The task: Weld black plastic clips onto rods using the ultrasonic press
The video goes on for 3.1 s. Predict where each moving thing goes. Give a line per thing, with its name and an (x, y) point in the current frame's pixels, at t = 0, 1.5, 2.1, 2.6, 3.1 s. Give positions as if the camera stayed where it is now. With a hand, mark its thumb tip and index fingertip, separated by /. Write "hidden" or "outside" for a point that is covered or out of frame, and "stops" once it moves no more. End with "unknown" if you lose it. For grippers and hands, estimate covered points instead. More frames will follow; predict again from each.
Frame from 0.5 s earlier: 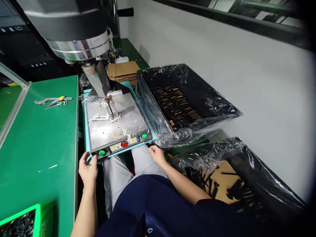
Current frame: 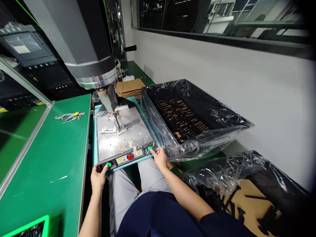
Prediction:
clear plastic film sheet: (123, 136) (125, 138) (123, 143) (132, 180) (129, 178)
left hand: (107, 165)/(100, 164) (102, 141)/(100, 139) (95, 155)/(91, 152) (106, 197)/(102, 194) (106, 138)/(105, 134)
right hand: (151, 149)/(156, 150) (151, 149)/(152, 149) (152, 151)/(154, 152) (161, 167)/(162, 168) (169, 169)/(169, 170)

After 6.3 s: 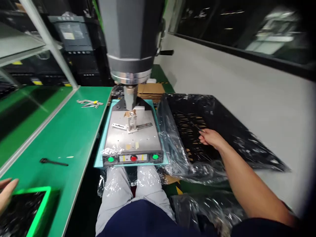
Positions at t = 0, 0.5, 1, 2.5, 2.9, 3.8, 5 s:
black plastic rod: (197, 126) (174, 152) (137, 158) (127, 177) (130, 173) (131, 168) (134, 120)
small black plastic clip: hidden hidden hidden (120, 174) (125, 168) (127, 163) (131, 113)
right hand: (195, 125)/(198, 132) (175, 152)/(171, 149) (137, 165)/(136, 161) (126, 180)/(127, 186) (131, 175)/(130, 181) (131, 170)/(128, 171) (144, 144)/(143, 137)

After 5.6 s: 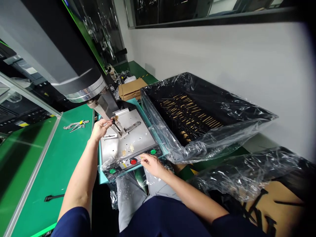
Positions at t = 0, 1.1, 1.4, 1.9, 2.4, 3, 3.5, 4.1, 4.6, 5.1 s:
clear plastic film sheet: (132, 170) (132, 168) (126, 148) (125, 135) (126, 138) (126, 140) stops
left hand: (112, 123)/(112, 123) (106, 159)/(104, 163) (101, 145)/(99, 147) (97, 123)/(95, 126) (95, 123)/(95, 123) (100, 175)/(96, 172) (113, 170)/(106, 171) (113, 174)/(108, 170) unknown
right hand: (142, 162)/(138, 158) (141, 136)/(141, 138) (140, 120)/(141, 122) (135, 105)/(135, 107) (133, 106)/(132, 103) (163, 158)/(162, 159) (154, 152)/(159, 146) (155, 156)/(158, 146) (154, 147)/(158, 142) (152, 146)/(153, 143)

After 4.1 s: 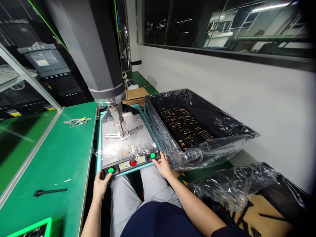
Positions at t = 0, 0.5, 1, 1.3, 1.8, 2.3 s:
clear plastic film sheet: (126, 142) (128, 142) (128, 142) (127, 156) (133, 179) (126, 171)
right hand: (154, 159)/(158, 150) (155, 149)/(158, 146) (153, 148)/(154, 146) (157, 152)/(158, 149) (164, 168)/(166, 165) (169, 173)/(170, 170)

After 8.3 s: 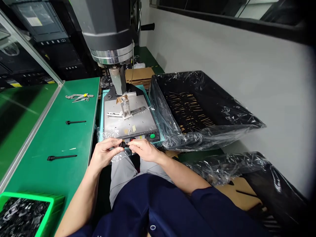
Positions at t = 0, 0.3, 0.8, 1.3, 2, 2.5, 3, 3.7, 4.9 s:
clear plastic film sheet: (124, 142) (124, 142) (124, 142) (130, 142) (129, 141) (127, 139) (127, 126) (132, 106) (131, 109)
black plastic rod: (129, 145) (130, 143) (131, 118) (126, 103) (125, 103) stops
small black plastic clip: (123, 144) (124, 141) (125, 114) (123, 97) stops
left hand: (123, 149)/(123, 141) (124, 145)/(125, 139) (126, 114)/(123, 111) (123, 98)/(122, 97) (121, 99)/(122, 98) (109, 129)/(104, 127) (104, 114)/(102, 117) (112, 88)/(108, 92) unknown
right hand: (130, 146)/(127, 148) (129, 144)/(128, 148) (134, 124)/(133, 117) (145, 138)/(143, 133) (147, 142)/(144, 138) (143, 117)/(142, 112) (149, 105)/(148, 107) (153, 85)/(152, 87) (157, 129)/(155, 126)

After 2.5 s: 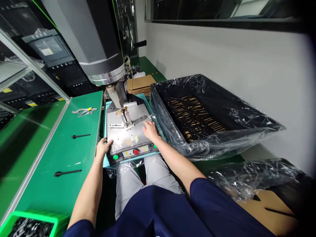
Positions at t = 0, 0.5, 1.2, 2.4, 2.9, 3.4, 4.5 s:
clear plastic film sheet: (131, 150) (129, 137) (132, 117) (132, 120) (132, 120) (132, 120) (132, 124)
left hand: (111, 141)/(107, 139) (105, 128)/(103, 131) (112, 103)/(109, 106) unknown
right hand: (144, 127)/(143, 122) (149, 116)/(148, 117) (151, 95)/(151, 97) (159, 140)/(157, 136) (158, 146)/(161, 138) (158, 147)/(161, 139) (156, 129)/(159, 126)

